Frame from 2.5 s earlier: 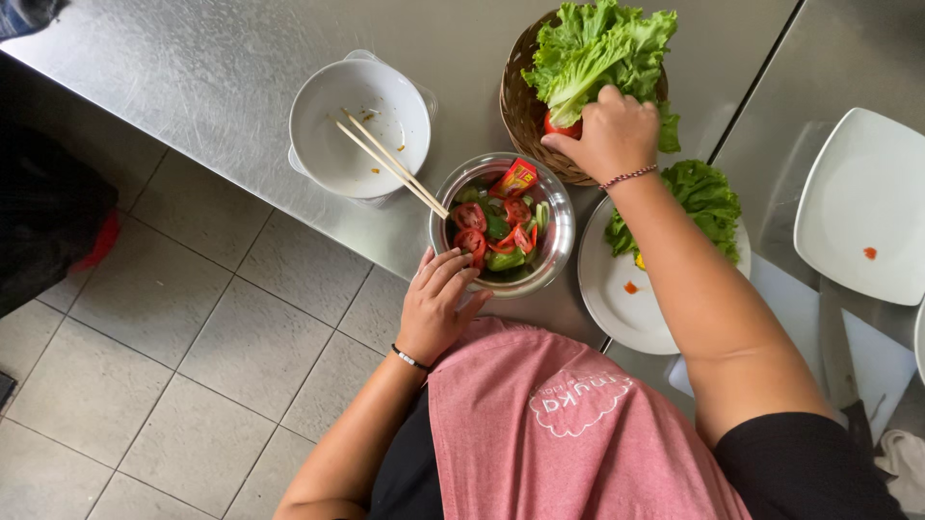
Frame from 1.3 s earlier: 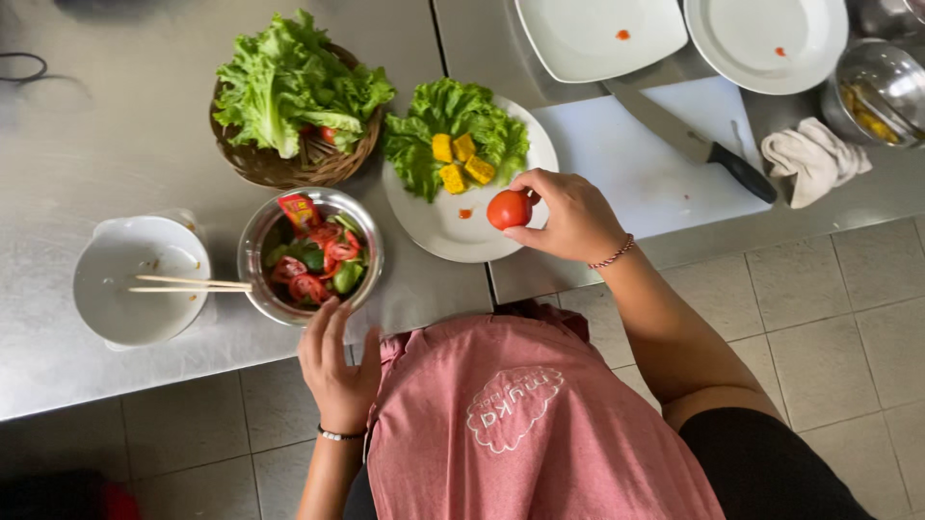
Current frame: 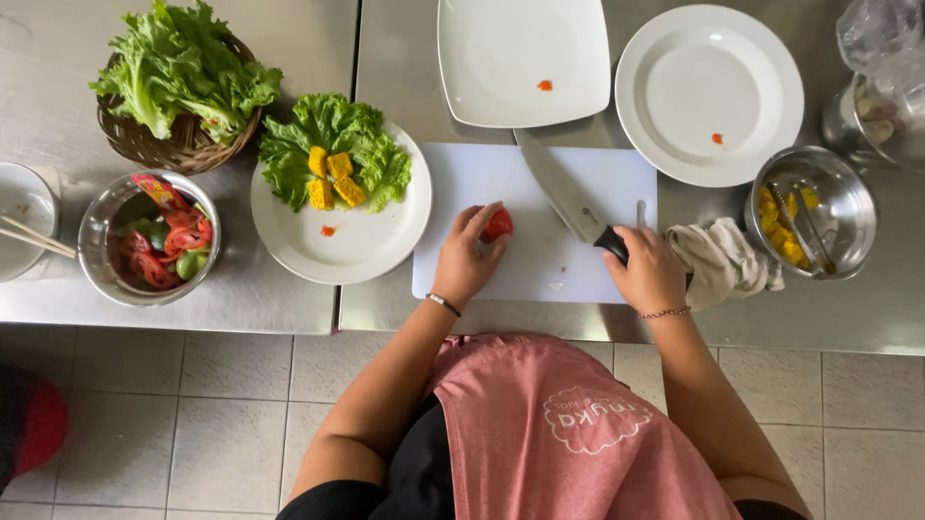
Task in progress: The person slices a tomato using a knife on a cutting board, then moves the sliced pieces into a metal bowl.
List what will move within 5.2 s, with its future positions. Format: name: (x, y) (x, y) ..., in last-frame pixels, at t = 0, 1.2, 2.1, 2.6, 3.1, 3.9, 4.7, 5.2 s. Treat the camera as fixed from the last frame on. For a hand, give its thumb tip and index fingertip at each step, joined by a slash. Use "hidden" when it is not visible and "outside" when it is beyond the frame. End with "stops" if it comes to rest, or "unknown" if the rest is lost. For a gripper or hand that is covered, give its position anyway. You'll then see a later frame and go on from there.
black-handled chef's knife: (577, 211) (633, 275) (641, 263) (642, 258) (644, 250) (647, 244) (641, 244) (635, 249)
right hand: (603, 249)/(615, 223) (684, 307)/(661, 292) (689, 291)/(652, 277) (683, 285)/(652, 274) (697, 275)/(650, 265) (692, 291)/(650, 258) (685, 286)/(641, 259) (668, 273)/(631, 261)

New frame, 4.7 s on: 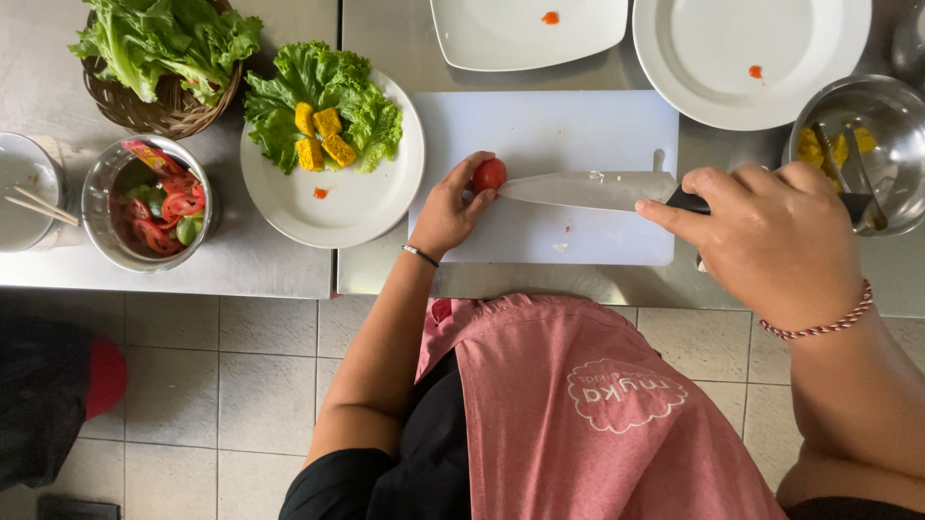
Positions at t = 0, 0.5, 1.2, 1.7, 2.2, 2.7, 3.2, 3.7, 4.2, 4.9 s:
black-handled chef's knife: (649, 191) (639, 197) (621, 205) (653, 221) (639, 237) (635, 238) (634, 233) (632, 233) (627, 231) (613, 235)
right hand: (702, 237)/(650, 208) (678, 224)/(636, 211) (649, 238)/(613, 218) (719, 249)/(698, 224) (685, 262)/(665, 229) (681, 262)/(660, 229) (682, 258)/(658, 224) (679, 258)/(656, 223) (671, 252)/(647, 217) (650, 256)/(629, 223)

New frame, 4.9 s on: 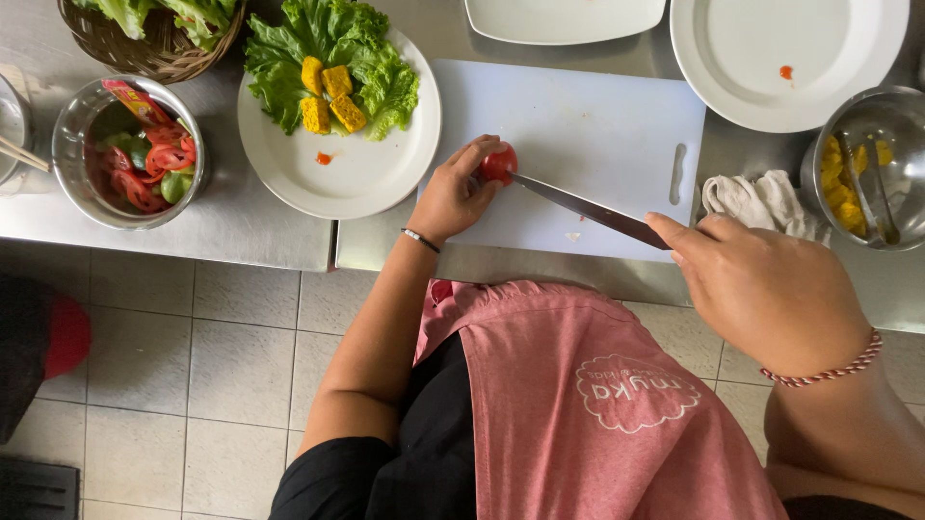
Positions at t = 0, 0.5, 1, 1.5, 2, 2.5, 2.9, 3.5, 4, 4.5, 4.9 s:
black-handled chef's knife: (643, 233) (639, 231) (632, 228) (630, 229) (675, 233) (637, 257) (628, 255) (632, 251) (636, 246) (633, 247) (603, 269)
right hand: (681, 257)/(661, 221) (677, 258)/(655, 220) (665, 252)/(641, 216) (664, 254)/(641, 216) (733, 267)/(708, 226) (683, 295)/(667, 249) (674, 289)/(655, 246) (677, 286)/(656, 242) (682, 280)/(661, 233) (674, 279)/(655, 231) (635, 313)/(625, 254)

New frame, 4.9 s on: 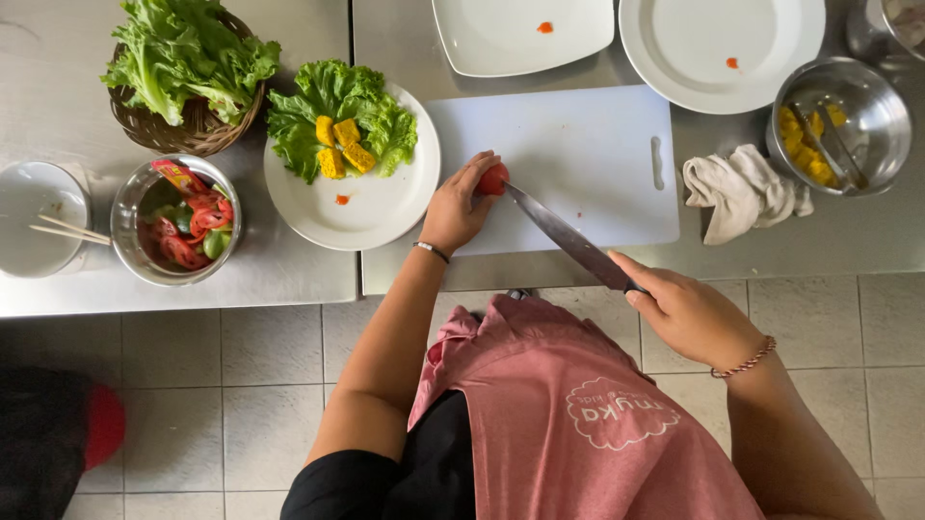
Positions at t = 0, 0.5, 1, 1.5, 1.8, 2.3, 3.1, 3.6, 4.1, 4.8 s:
black-handled chef's knife: (596, 261) (580, 258) (575, 256) (575, 258) (575, 258) (575, 255) (578, 246) (583, 239) (648, 243) (614, 240)
right hand: (628, 296)/(612, 246) (606, 298)/(599, 248) (600, 294)/(593, 246) (598, 293)/(592, 246) (599, 293)/(592, 244) (598, 286)/(590, 237) (604, 275)/(590, 226) (612, 266)/(597, 222) (684, 281)/(667, 234) (658, 272)/(631, 232)

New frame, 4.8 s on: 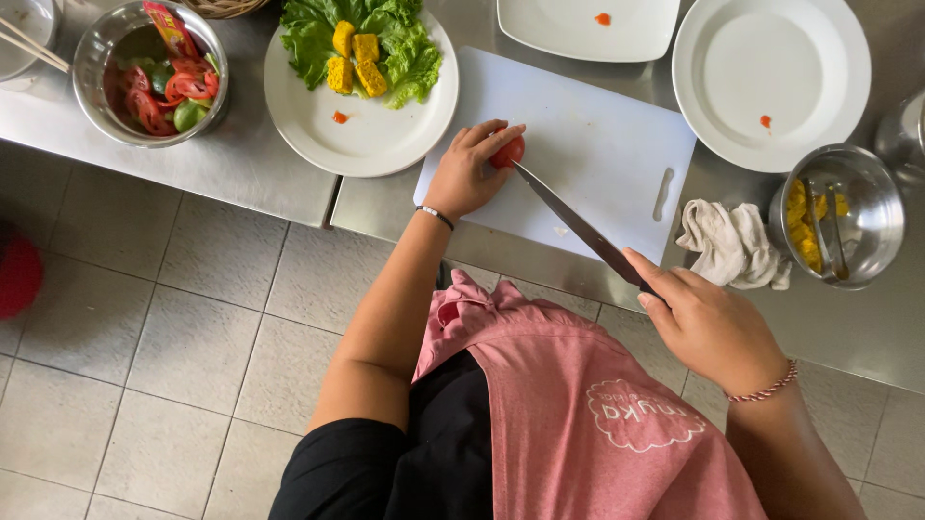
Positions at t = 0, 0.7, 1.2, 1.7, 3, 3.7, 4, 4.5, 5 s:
black-handled chef's knife: (610, 254) (610, 251) (609, 249) (604, 249) (596, 241) (628, 256) (617, 255) (610, 254) (610, 245)
left hand: (504, 173)/(522, 127) (505, 174)/(523, 129) (506, 174)/(523, 130) (502, 174)/(525, 130) (505, 176)/(524, 132) (503, 171)/(502, 127) (498, 168)/(496, 115) stops
right hand: (644, 299)/(630, 251) (641, 296)/(628, 246) (637, 293)/(625, 244) (627, 291)/(617, 241) (621, 280)/(611, 233) (663, 303)/(653, 252) (650, 297)/(639, 247) (641, 295)/(630, 247) (645, 293)/(627, 245)

